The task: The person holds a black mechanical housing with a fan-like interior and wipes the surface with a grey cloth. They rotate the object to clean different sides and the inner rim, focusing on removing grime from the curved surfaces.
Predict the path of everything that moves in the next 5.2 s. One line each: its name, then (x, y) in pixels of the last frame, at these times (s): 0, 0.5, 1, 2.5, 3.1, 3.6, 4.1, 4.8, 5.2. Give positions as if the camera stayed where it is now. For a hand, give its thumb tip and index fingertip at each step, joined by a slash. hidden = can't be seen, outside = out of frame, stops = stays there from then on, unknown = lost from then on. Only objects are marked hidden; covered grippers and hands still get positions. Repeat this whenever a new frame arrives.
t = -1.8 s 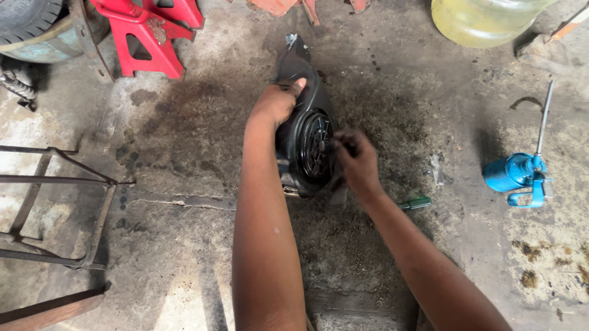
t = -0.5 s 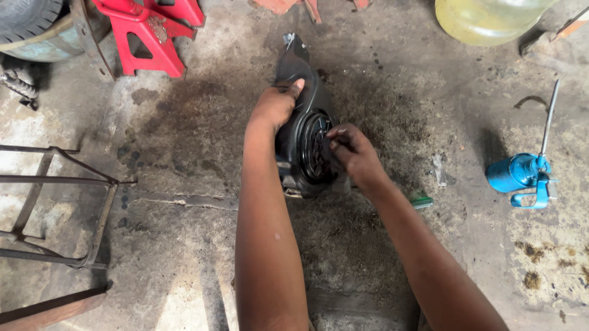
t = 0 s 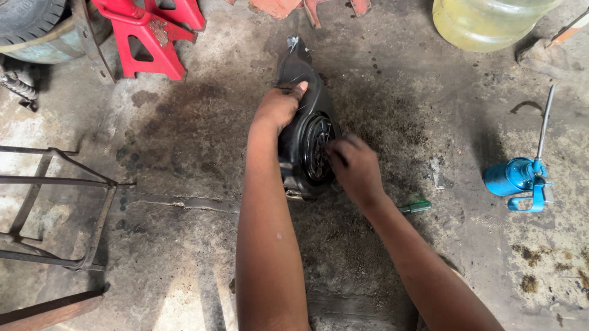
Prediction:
black fan housing: (306, 129) (310, 129) (320, 108) (328, 26) (316, 26) (374, 10) (385, 31) (388, 41) (380, 53)
grey cloth: (337, 164) (333, 168) (348, 173) (398, 109) (373, 121) (387, 139) (442, 111) (443, 97) (418, 112)
left hand: (305, 83)/(296, 95) (311, 84)/(303, 94) (327, 87)/(308, 114) (305, 55)/(316, 92) (316, 66)/(317, 99) (369, 98)/(351, 77) (211, 55)/(262, 56) (288, 22)/(284, 75) (286, 32)/(295, 59)
right hand: (330, 152)/(329, 145) (333, 164)/(327, 150) (346, 154)/(339, 148) (386, 99)/(388, 87) (375, 116)/(365, 102) (398, 101)/(387, 100) (463, 73)/(455, 69) (434, 92)/(452, 64) (441, 80)/(444, 70)

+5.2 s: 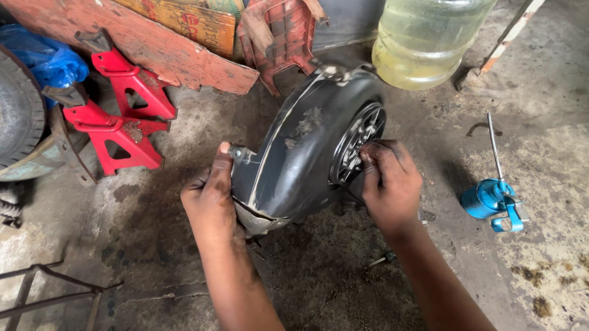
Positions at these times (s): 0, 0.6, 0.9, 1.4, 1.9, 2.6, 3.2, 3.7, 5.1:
black fan housing: (308, 147) (315, 162) (292, 142) (312, 143) (305, 147) (308, 149) (301, 152) (276, 151) (295, 176)
grey cloth: (357, 187) (355, 191) (352, 185) (349, 183) (348, 176) (354, 175) (343, 180) (354, 167) (340, 172)
left hand: (222, 148)/(236, 166) (230, 158)/(232, 203) (206, 169)/(224, 177) (235, 172)/(255, 184) (221, 175)/(240, 181) (231, 170)/(248, 177) (222, 177)/(240, 197) (200, 180)/(215, 180) (237, 189)/(254, 192)
right hand: (369, 155)/(368, 149) (366, 161)/(362, 157) (378, 149)/(368, 142) (352, 151)/(367, 128) (349, 155)/(365, 138) (358, 152)/(368, 152) (343, 163)/(351, 133) (366, 154)/(373, 139) (342, 159)/(332, 150)

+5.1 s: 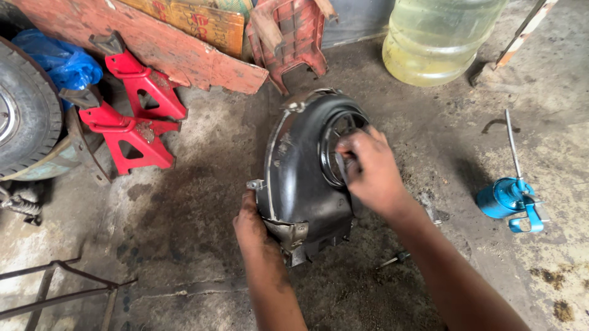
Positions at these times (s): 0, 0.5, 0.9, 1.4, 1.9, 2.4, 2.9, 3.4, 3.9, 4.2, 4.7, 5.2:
black fan housing: (306, 175) (311, 169) (304, 158) (314, 163) (309, 173) (328, 158) (343, 113) (362, 87) (339, 71) (278, 25) (315, 75) (325, 105)
grey cloth: (352, 170) (405, 147) (362, 159) (360, 180) (367, 196) (375, 179) (372, 135) (418, 155) (475, 58) (307, 266) (439, 71) (372, 174)
left hand: (248, 188)/(264, 191) (248, 188)/(262, 183) (229, 181)/(248, 182) (239, 183)/(257, 192) (231, 185)/(248, 196) (244, 165)/(256, 185) (253, 89)/(252, 114) (202, 90)/(234, 135) (139, 44)/(173, 142) (47, 14)/(104, 109) (154, 49)/(176, 114) (208, 71)/(194, 94)
right hand: (354, 157)/(343, 148) (420, 127)/(436, 116) (370, 154)/(371, 146) (369, 163)/(365, 150) (367, 174)/(379, 158) (393, 128)/(410, 106) (395, 86)/(399, 68) (446, 51)/(482, 23) outside (312, 191)/(307, 194) (418, 46)/(433, 31) (419, 20)/(417, 2)

